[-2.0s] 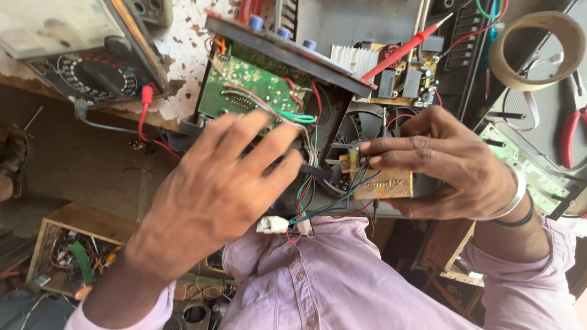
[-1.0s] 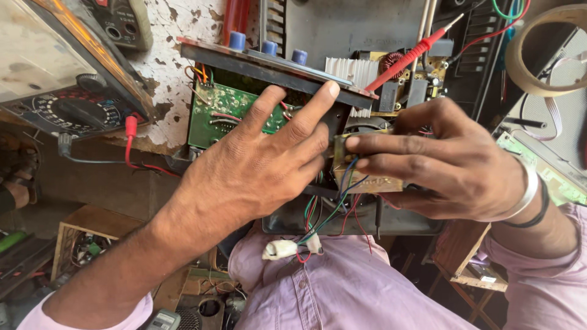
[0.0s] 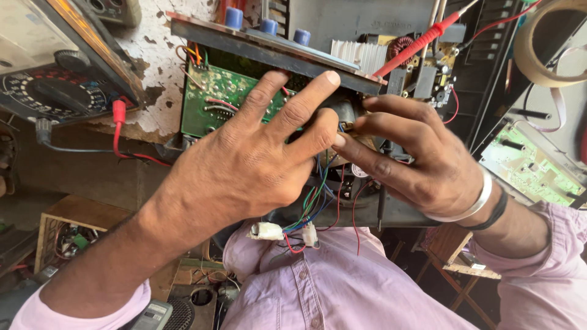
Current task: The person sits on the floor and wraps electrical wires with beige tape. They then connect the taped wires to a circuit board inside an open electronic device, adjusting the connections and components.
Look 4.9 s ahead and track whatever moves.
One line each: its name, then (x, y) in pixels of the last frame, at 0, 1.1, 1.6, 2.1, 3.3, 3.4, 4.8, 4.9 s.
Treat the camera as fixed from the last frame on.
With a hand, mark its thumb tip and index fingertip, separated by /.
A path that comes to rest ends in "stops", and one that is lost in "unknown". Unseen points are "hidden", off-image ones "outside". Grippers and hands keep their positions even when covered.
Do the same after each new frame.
brass-colored transformer: (350, 139) (338, 146) (343, 145) (346, 149) (363, 126) (364, 125) (353, 132) (354, 135)
open black amplifier with green circuit board and blue knobs: (261, 96) (242, 115) (230, 109) (241, 95) (354, 60) (357, 59) (374, 43) (371, 51)
left hand: (288, 154)/(284, 142) (311, 152)/(306, 142) (311, 158)/(299, 147) (323, 158)/(314, 147) (372, 141)/(354, 101) (373, 139)/(352, 98) (354, 149)/(364, 124) (355, 152)/(366, 127)
right hand: (358, 161)/(336, 141) (359, 163)/(336, 136) (375, 163)/(348, 147) (369, 170)/(349, 151) (390, 120)/(373, 76) (390, 120)/(373, 75) (400, 120)/(391, 71) (400, 122)/(390, 74)

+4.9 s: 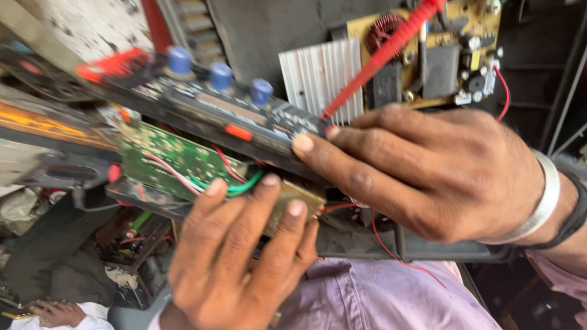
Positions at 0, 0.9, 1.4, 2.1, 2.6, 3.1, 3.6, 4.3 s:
brass-colored transformer: (292, 202) (289, 217) (280, 209) (278, 229) (212, 255) (243, 242) (271, 231) (266, 231)
open black amplifier with green circuit board and blue knobs: (211, 151) (202, 159) (191, 154) (208, 157) (189, 159) (197, 162) (190, 173) (190, 169)
left hand: (306, 214)/(296, 199) (301, 220)/(281, 222) (296, 216)/(268, 215) (301, 231)/(246, 252) (221, 287)/(146, 283) (249, 274)/(147, 295) (286, 251)/(253, 274) (307, 234)/(231, 227)
right hand: (359, 174)/(306, 129) (341, 202)/(310, 146) (337, 191)/(301, 140) (343, 205)/(312, 145) (342, 185)/(300, 146) (343, 183)/(302, 150) (334, 194)/(293, 160) (331, 200)/(303, 167)

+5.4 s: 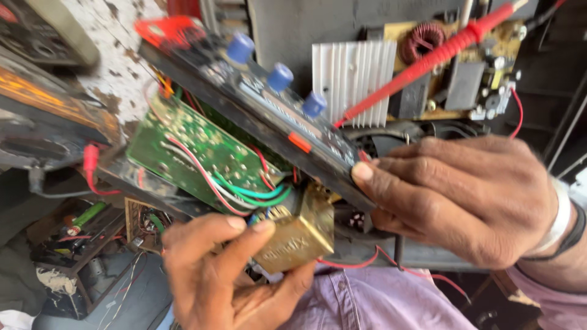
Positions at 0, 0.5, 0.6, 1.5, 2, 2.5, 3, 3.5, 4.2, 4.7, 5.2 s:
brass-colored transformer: (293, 238) (275, 229) (268, 232) (266, 229) (268, 237) (291, 235) (302, 230) (304, 223) (299, 229) (303, 227) (287, 222)
open black amplifier with green circuit board and blue knobs: (234, 147) (231, 147) (229, 155) (232, 144) (226, 153) (215, 156) (227, 158) (229, 163) (236, 167) (238, 161) (242, 157)
left hand: (312, 246)/(260, 233) (311, 253)/(240, 217) (311, 254)/(242, 219) (304, 261)/(235, 230) (309, 270)/(240, 227) (323, 246)/(258, 230) (320, 227)/(271, 222) (316, 231)/(271, 221) (318, 243)/(276, 216) (318, 240)/(281, 213) (282, 286)/(234, 280)
right hand: (370, 197)/(367, 157) (371, 196)/(358, 159) (363, 189)/(357, 164) (367, 181)/(368, 157) (364, 197)/(362, 171) (352, 214)/(356, 180) (350, 206)/(359, 181) (347, 211)/(350, 182) (360, 218)/(354, 198) (367, 213)/(359, 187) (355, 201)/(357, 169)

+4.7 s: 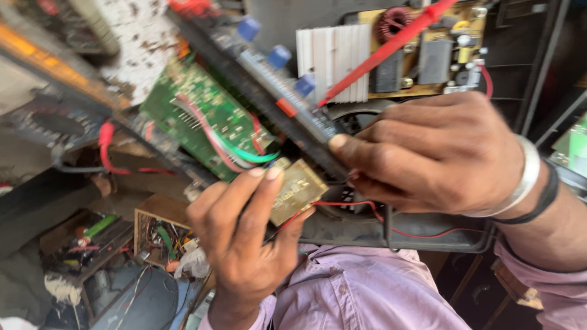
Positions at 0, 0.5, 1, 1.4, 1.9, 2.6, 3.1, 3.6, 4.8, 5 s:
brass-colored transformer: (295, 191) (281, 195) stops
open black amplifier with green circuit board and blue knobs: (234, 119) (239, 123) (229, 125) (228, 127) (234, 133) (298, 99) (242, 147) (242, 147) (223, 133) (219, 138)
pair of red wires: (369, 204) (369, 204) (369, 204) (325, 234) (304, 228) (282, 238) (270, 297) (317, 215) (316, 227) (313, 232)
left hand: (309, 204)/(274, 172) (275, 250)/(229, 237) (317, 271)/(300, 232) (345, 270)/(356, 192) (301, 271)/(321, 269) (249, 284)/(243, 267) (242, 307)/(239, 281) (264, 278)/(263, 265) (258, 231)/(236, 224) (259, 234)/(238, 227)
right hand: (354, 171)/(345, 141) (345, 168)/(342, 125) (332, 159)/(331, 125) (327, 163)/(326, 132) (323, 170)/(332, 125) (368, 141)/(382, 91) (261, 305)/(234, 291) (281, 275)/(262, 270) (308, 246)/(302, 248) (307, 264)/(301, 271)

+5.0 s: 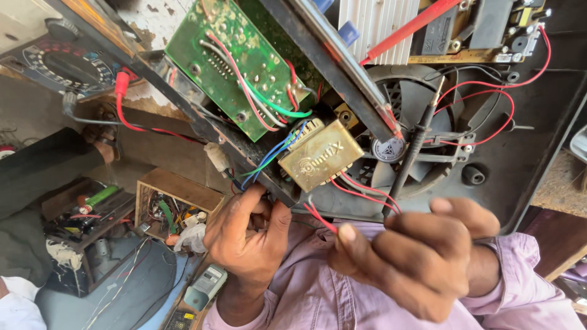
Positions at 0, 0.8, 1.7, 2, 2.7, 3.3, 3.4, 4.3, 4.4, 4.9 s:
brass-colored transformer: (320, 155) (320, 155) (320, 155) (320, 155) (320, 155) (320, 155) (320, 155) (333, 170) (331, 169) (313, 166)
open black amplifier with green circuit board and blue knobs: (266, 82) (281, 62) (277, 67) (280, 69) (286, 72) (286, 72) (286, 72) (298, 77) (297, 73) (288, 67)
pair of red wires: (353, 194) (350, 178) (351, 174) (350, 174) (355, 175) (231, 199) (238, 197) (209, 142) (212, 137) (248, 131)
left hand: (286, 196)/(265, 185) (284, 188)/(276, 191) (290, 182)/(277, 184) (287, 184)/(275, 179) (274, 182)/(269, 180) (154, 232)/(160, 223) (166, 228)/(166, 220) (296, 194)/(275, 188) (298, 192)/(277, 188) (322, 194)/(262, 188)
right hand: (345, 226)/(345, 228) (331, 208)/(335, 210) (324, 200)/(334, 201) (334, 205)/(339, 193) (334, 207)/(339, 188) (340, 213)/(337, 203) (341, 214)/(342, 199) (356, 182)/(314, 150) (353, 175)/(313, 154) (348, 158)/(292, 148)

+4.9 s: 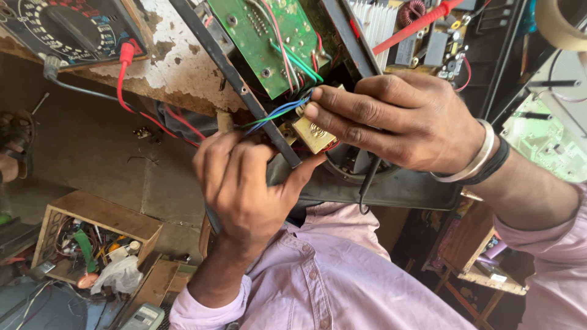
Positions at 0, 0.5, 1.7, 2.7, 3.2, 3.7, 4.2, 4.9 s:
brass-colored transformer: (317, 128) (322, 139) (349, 169) (291, 86) (325, 99) (326, 92) (345, 92) (342, 87)
open black amplifier with green circuit board and blue knobs: (280, 55) (288, 52) (317, 81) (248, 89) (276, 104) (296, 96) (330, 56) (344, 16)
pair of red wires: (183, 124) (183, 124) (183, 124) (183, 124) (183, 124) (183, 124) (237, 120) (256, 157)
left hand: (324, 155)/(271, 151) (249, 8)/outside (272, 27)/outside unknown
right hand: (349, 119)/(307, 105) (338, 127)/(308, 111) (343, 154)/(341, 150) (348, 116)/(332, 114) (345, 122)/(331, 113) (340, 116)/(326, 98) (346, 127)/(345, 81) (335, 120)/(339, 78)

